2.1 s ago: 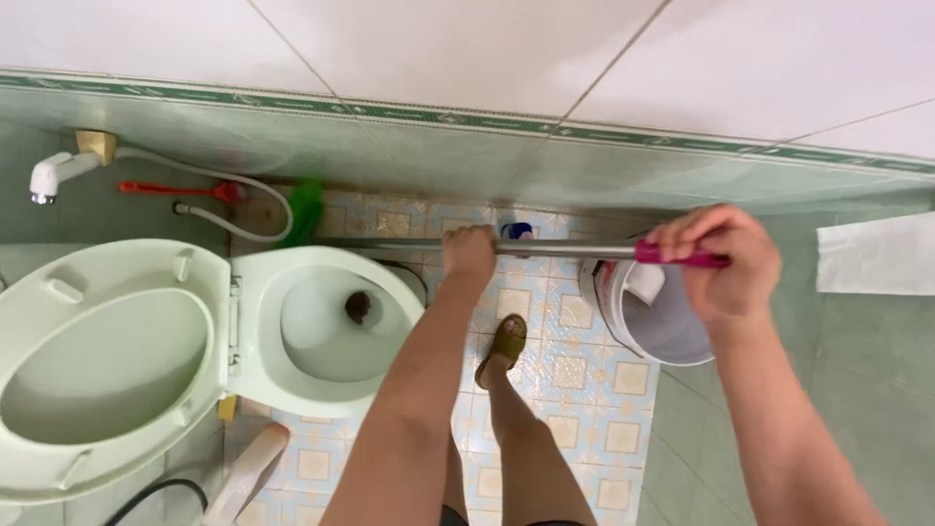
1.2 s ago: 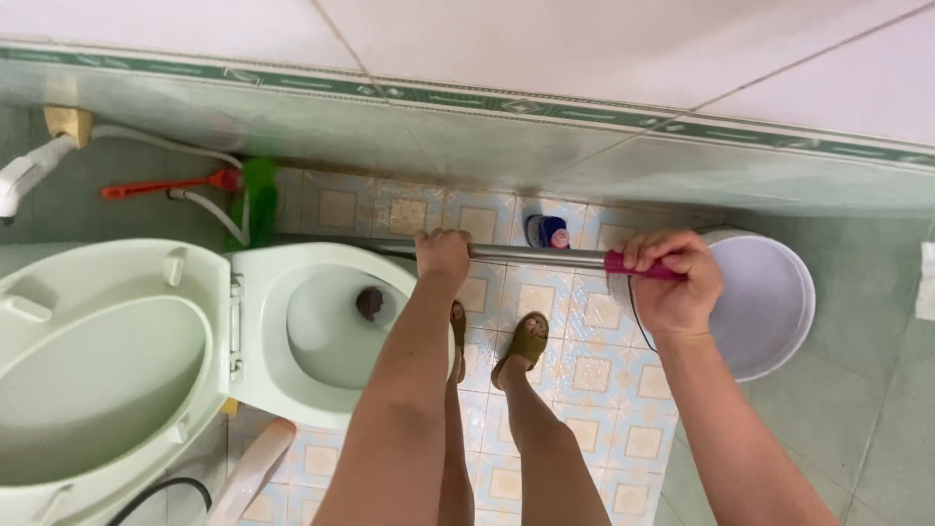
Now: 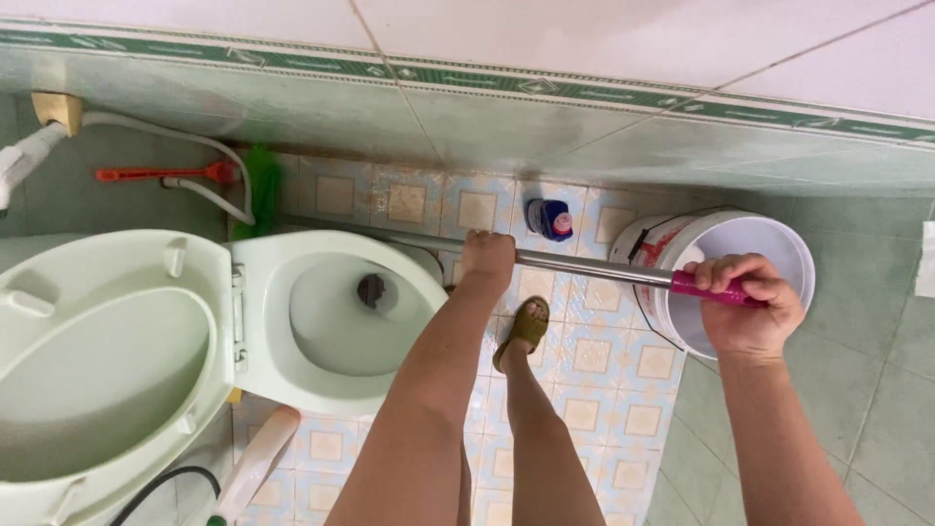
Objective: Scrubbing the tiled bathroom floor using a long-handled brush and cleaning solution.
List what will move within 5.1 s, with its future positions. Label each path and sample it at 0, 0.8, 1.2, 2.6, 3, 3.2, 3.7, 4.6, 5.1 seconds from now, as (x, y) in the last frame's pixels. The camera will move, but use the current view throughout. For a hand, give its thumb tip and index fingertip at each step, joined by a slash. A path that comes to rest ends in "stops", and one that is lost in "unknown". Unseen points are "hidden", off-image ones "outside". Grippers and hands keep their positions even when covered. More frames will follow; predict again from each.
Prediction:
long-handled green brush with pink grip: (520, 259) (467, 234) (468, 277) outside (70, 265) (33, 270) (175, 187) stops
red toilet brush: (169, 172) (169, 172) (169, 172) (169, 172) (169, 172) (169, 172) (169, 172) (204, 170) (204, 165)
left hand: (500, 250)/(502, 255) (452, 227)/(464, 210) (469, 250)/(490, 226) (228, 158)/(188, 103) (74, 213)/(79, 194) (34, 221)/(42, 209) (183, 170)/(185, 169) (179, 178)/(148, 194) (179, 179)/(139, 179)
right hand: (758, 288)/(733, 280) (720, 263)/(703, 254) outside/(896, 414) unknown

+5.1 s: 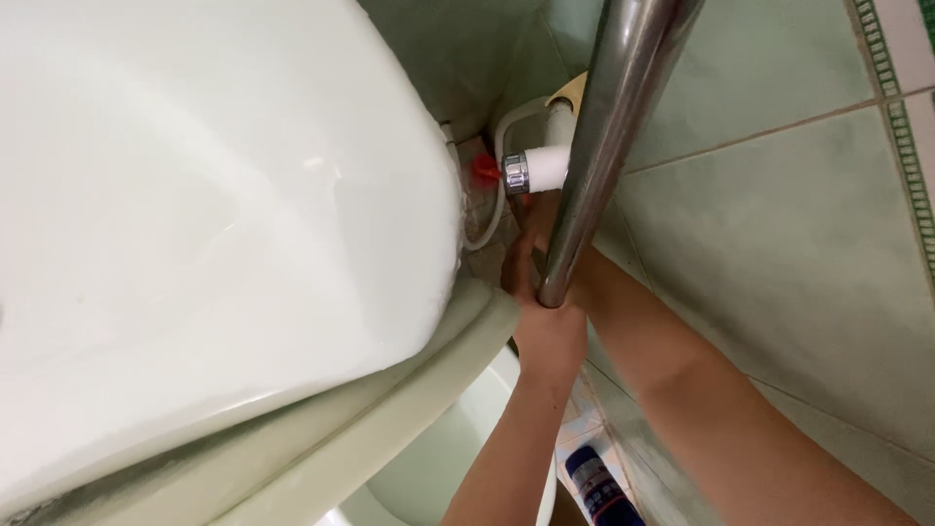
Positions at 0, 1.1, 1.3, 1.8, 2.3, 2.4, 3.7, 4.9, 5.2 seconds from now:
long-handled green brush with pink grip: (557, 285) (550, 298) (542, 296) (528, 299) (525, 296) (527, 296) (694, 389) outside outside
red toilet brush: (488, 172) (492, 200) (478, 238) (512, 222) (511, 221) (521, 255) (501, 154) stops
left hand: (562, 282)/(529, 226) (564, 293)/(541, 248) (563, 297)/(552, 262) (556, 303)/(567, 282) (556, 305)/(569, 285) (555, 303)/(565, 285) (653, 361)/(639, 342) outside outside
right hand: (530, 236)/(526, 224) (528, 250)/(529, 250) (524, 245)/(531, 236) (530, 255)/(516, 226) (522, 258)/(514, 231) (521, 272)/(526, 258) outside unknown

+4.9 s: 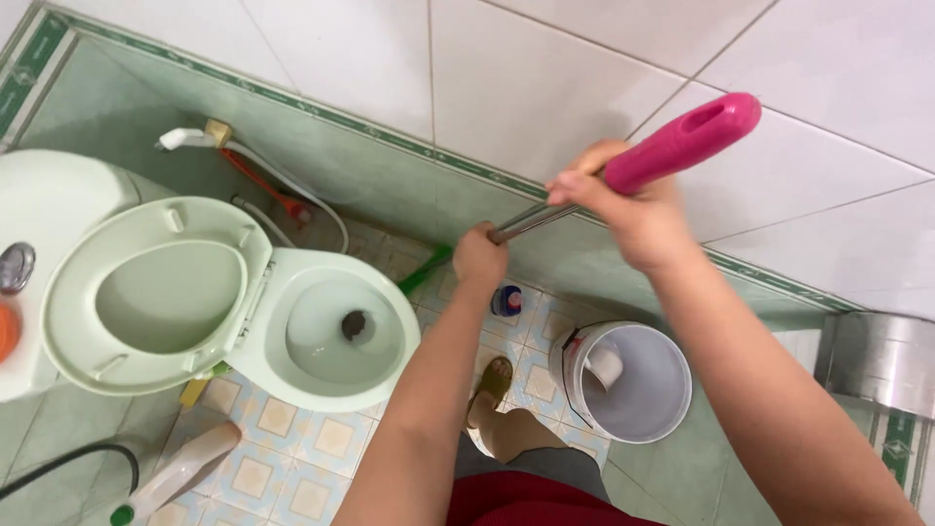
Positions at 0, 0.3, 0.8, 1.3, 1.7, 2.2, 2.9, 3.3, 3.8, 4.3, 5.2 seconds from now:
long-handled green brush with pink grip: (504, 232) (447, 233) (436, 231) (470, 254) (423, 253) (449, 275) (456, 384) (374, 312) (247, 249) (241, 247) (196, 244)
left hand: (502, 237)/(498, 237) (434, 241)/(440, 231) (440, 239)/(447, 240) (488, 276)/(485, 258) (441, 262)/(445, 254) (460, 283)/(463, 278) (481, 362)/(480, 353) (445, 294)/(444, 286) (334, 232)/(327, 234) (325, 248)/(327, 241) (298, 243)/(303, 228)
right hand: (563, 176)/(573, 188) (572, 225)/(578, 232) (516, 197)/(537, 216) (491, 207)/(517, 225) (451, 259)/(475, 275) (508, 283)/(516, 305) (460, 429)/(458, 460) (259, 345)/(290, 373) (105, 222)/(130, 291) (53, 188)/(94, 248) outside/(62, 288)

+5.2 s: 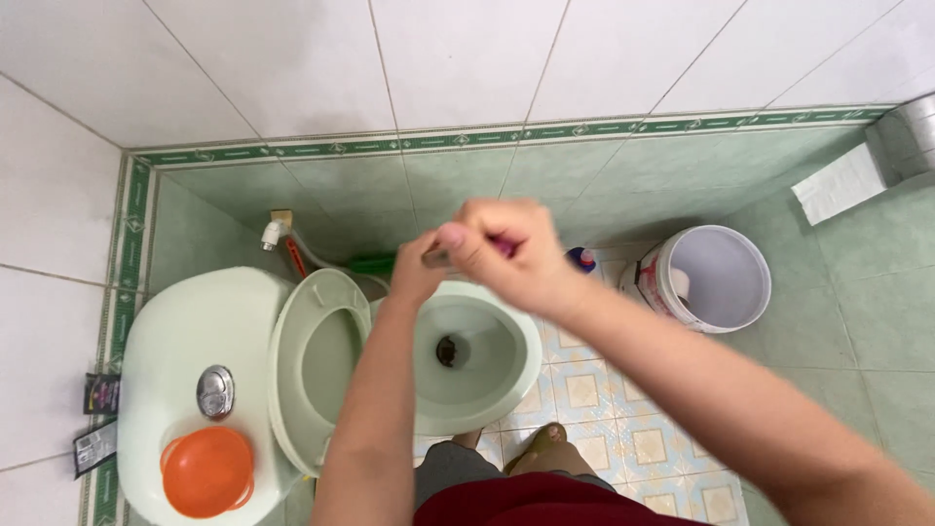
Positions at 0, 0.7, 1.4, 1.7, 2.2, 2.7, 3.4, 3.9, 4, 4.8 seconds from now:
long-handled green brush with pink grip: (437, 256) (464, 232) (518, 216) (433, 248) (515, 229) (447, 246) (458, 241) (546, 245) (594, 247) (785, 322)
left hand: (457, 251)/(452, 238) (491, 218)/(482, 217) (531, 213)/(528, 212) (441, 233)/(435, 233) (540, 221)/(535, 211) (455, 232)/(450, 236) (468, 235)/(464, 234) (550, 248)/(560, 233) (588, 259)/(594, 253) (733, 327)/(744, 324)
right hand: (451, 238)/(481, 265) (433, 207)/(469, 236) (490, 177)/(537, 207) (454, 197)/(492, 230) (493, 188)/(539, 213) (482, 204)/(515, 236) (482, 199)/(515, 233) (544, 173)/(586, 216) (615, 179)/(656, 228) outside

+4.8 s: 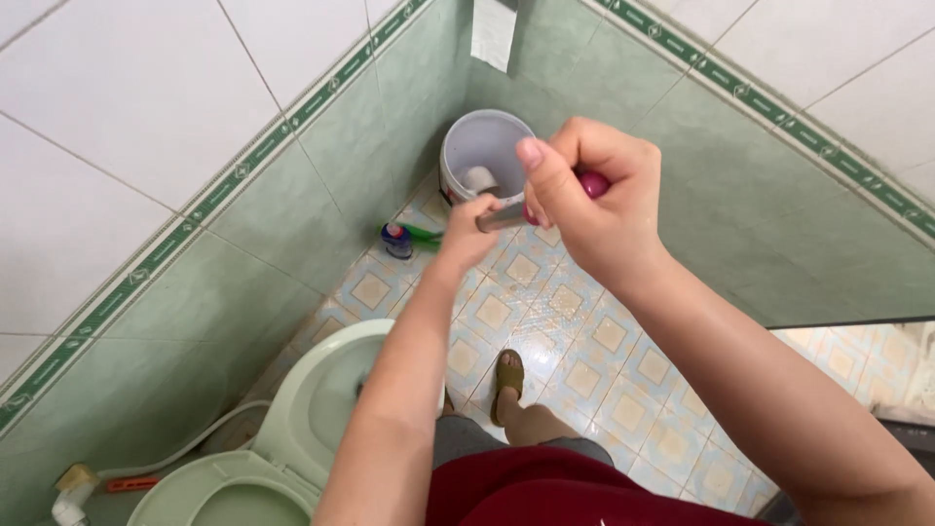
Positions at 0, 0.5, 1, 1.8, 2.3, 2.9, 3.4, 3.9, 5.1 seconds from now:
long-handled green brush with pink grip: (494, 221) (428, 228) (485, 189) (458, 211) (446, 214) (444, 217) (434, 234) (442, 226) (832, 437)
blue Vim cleaner bottle: (396, 240) (396, 240) (396, 240) (396, 240) (361, 266) (316, 283) (300, 309) (313, 330) (313, 330)
left hand: (498, 223)/(501, 215) (446, 243)/(427, 208) (396, 301)/(391, 301) (375, 319)/(378, 318) (360, 318)/(365, 320) (327, 309)/(308, 332) (297, 339)/(286, 348) (427, 255)/(394, 227) (768, 426)/(759, 434)
right hand: (525, 154)/(551, 198) (437, 154)/(463, 162) (437, 207)/(443, 203) (432, 217)/(430, 219) (426, 220)/(424, 222) (424, 223)/(423, 224) (408, 239)/(404, 240) (436, 216)/(434, 205) outside

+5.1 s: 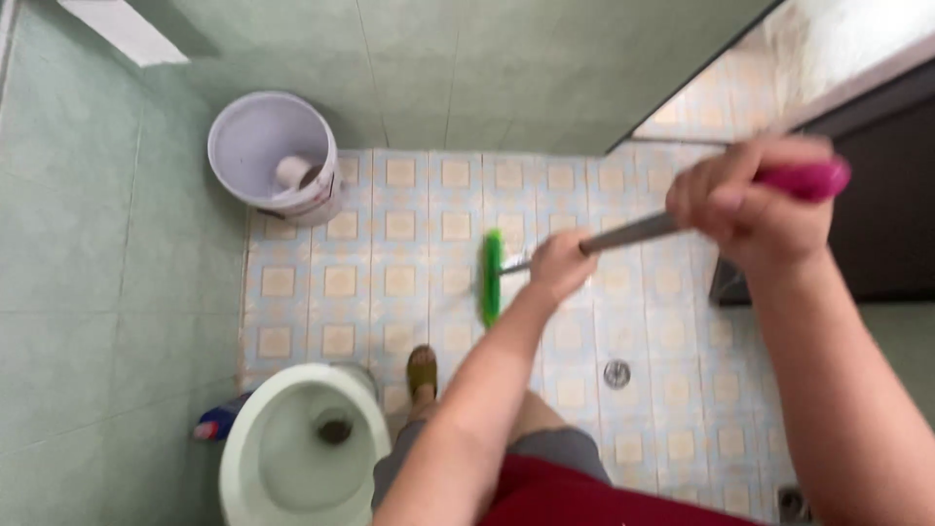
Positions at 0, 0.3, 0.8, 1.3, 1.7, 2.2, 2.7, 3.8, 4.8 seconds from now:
long-handled green brush with pink grip: (599, 243) (412, 270) (515, 259) (393, 274) (419, 265) (717, 284) (607, 179) (630, 79) (748, 114)
left hand: (588, 248)/(587, 259) (413, 280)/(416, 276) (520, 263)/(522, 265) (400, 278)/(405, 271) (421, 259)/(416, 264) (705, 298)/(698, 298) (568, 195)/(558, 196) (592, 123)/(585, 127) (691, 161)/(692, 161)
right hand: (695, 196)/(703, 217) (484, 264)/(497, 278) (542, 239)/(568, 260) (433, 277)/(457, 289) (473, 239)/(475, 268) (756, 261)/(774, 282) (740, 167)/(738, 188) (775, 13)/(769, 27) outside

